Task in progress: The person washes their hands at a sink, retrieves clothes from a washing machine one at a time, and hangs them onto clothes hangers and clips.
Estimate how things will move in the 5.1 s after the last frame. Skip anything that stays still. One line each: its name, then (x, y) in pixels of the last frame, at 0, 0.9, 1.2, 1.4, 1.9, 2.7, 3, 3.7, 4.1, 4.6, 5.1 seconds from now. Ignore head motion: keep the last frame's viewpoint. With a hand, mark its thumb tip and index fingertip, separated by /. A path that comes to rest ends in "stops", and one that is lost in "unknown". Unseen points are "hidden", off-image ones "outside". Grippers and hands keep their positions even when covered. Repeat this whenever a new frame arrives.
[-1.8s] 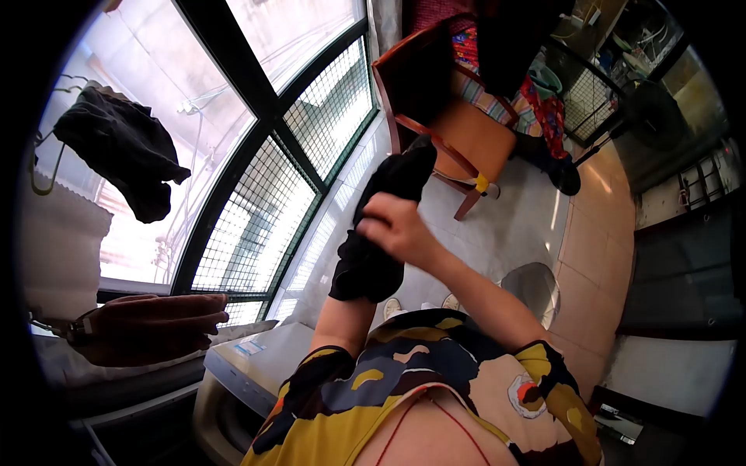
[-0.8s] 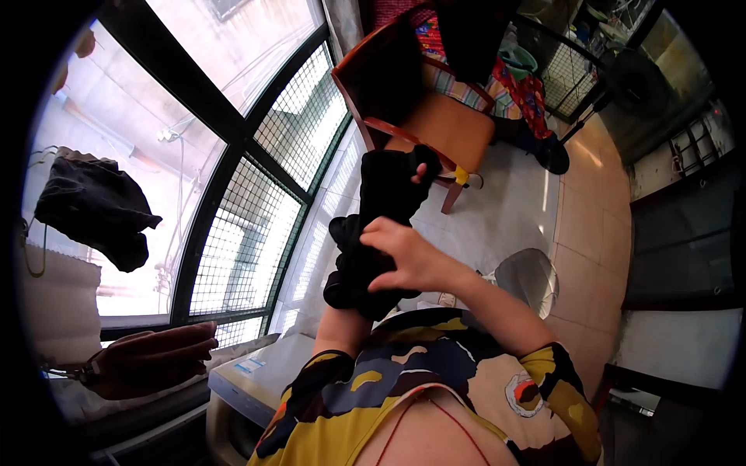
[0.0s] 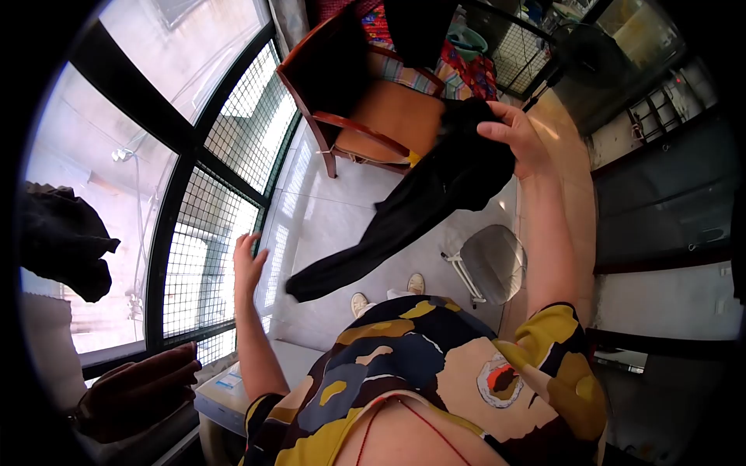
black trousers: (437, 186) (440, 187) (369, 184) (364, 183) (409, 153) (470, 115) (512, 112) (545, 88) (512, 29) outside outside
left hand: (265, 254)/(256, 237) (371, 180)/(376, 163) (386, 130)/(397, 110) (376, 130)/(384, 106) (298, 154)/(298, 140) (358, 76)/(347, 73) (407, 7)/outside outside outside outside outside
right hand: (483, 123)/(471, 118) (553, 110)/(529, 118) (464, 164)/(444, 138) (437, 158)/(426, 141) (520, 86)/(511, 76) (575, 121)/(583, 122) (603, 97)/(607, 96) (624, 78)/(625, 94) (587, 32)/(600, 47) (561, 11)/(560, 6) outside

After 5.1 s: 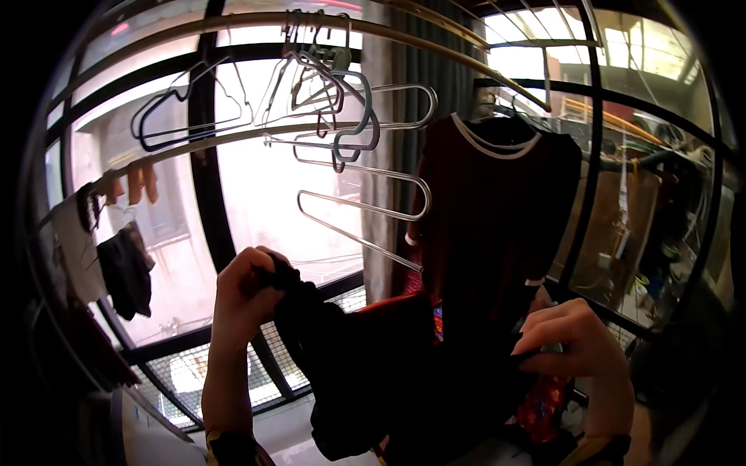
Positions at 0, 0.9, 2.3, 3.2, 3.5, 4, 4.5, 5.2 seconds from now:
black trousers: (390, 379) (226, 449) (206, 433) (266, 396) (279, 409) (304, 409) (325, 424) (364, 426)
light blue clothes hanger: (356, 116) (356, 116) (340, 111) (402, 389) (455, 367) (430, 391) (378, 375) (395, 348)
left hand: (279, 299)/(272, 277) (177, 370)/(155, 353) (173, 364)/(155, 348) (223, 313)/(222, 296) (228, 350)/(230, 339) (265, 363)/(269, 351) (258, 365)/(258, 352) (304, 369)/(311, 349)
right hand: (520, 370)/(518, 356) (391, 90)/(387, 89) (440, 94)/(411, 82) (442, 386)/(438, 370) (517, 376)/(497, 390) (509, 376)/(487, 366) (430, 394)/(415, 392) (396, 363)/(399, 351)

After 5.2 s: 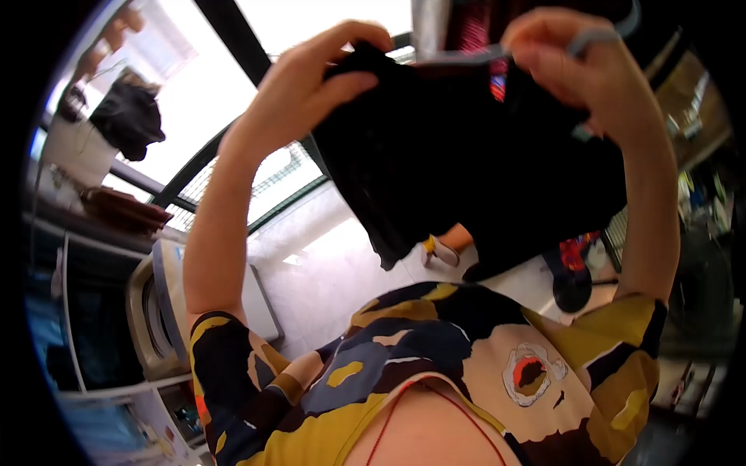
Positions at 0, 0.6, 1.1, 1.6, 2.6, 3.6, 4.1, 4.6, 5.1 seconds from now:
black trousers: (460, 163) (545, 160) (606, 162) (674, 212) (640, 123) (568, 36) (562, 65) (571, 65) (571, 65)

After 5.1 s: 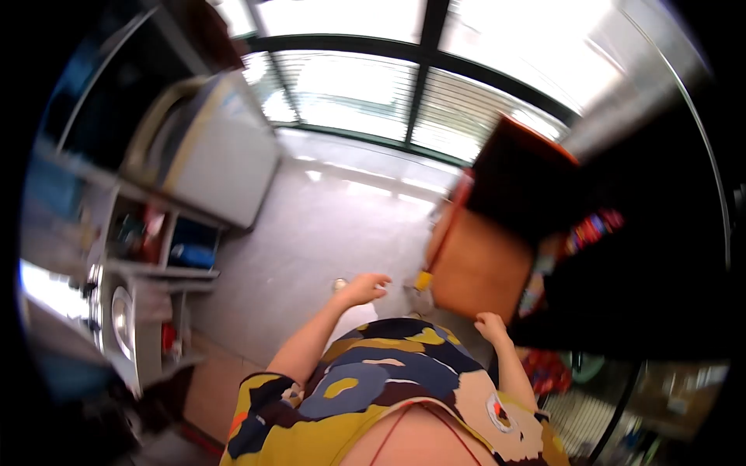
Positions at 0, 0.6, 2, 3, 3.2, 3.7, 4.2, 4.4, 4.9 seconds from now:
navy blue garment: hidden hidden hidden (167, 117) (133, 98) (109, 99) (142, 80) (166, 78) (202, 74)
left hand: (384, 293)/(388, 281) (251, 252)/(252, 242) (173, 148)/(173, 145) (155, 117)/(157, 117) (110, 113)/(113, 106) (94, 86)/(99, 78) (130, 47)/(132, 45) (162, 44)/(166, 44) (210, 71)/(222, 65)
right hand: (476, 324)/(476, 319) (336, 228)/(335, 223) (252, 130)/(253, 129) (229, 140)/(231, 138) (214, 134)/(214, 132) (194, 125)/(192, 118) (161, 105)/(177, 74) (180, 77)/(189, 66) (226, 35)/(219, 40)

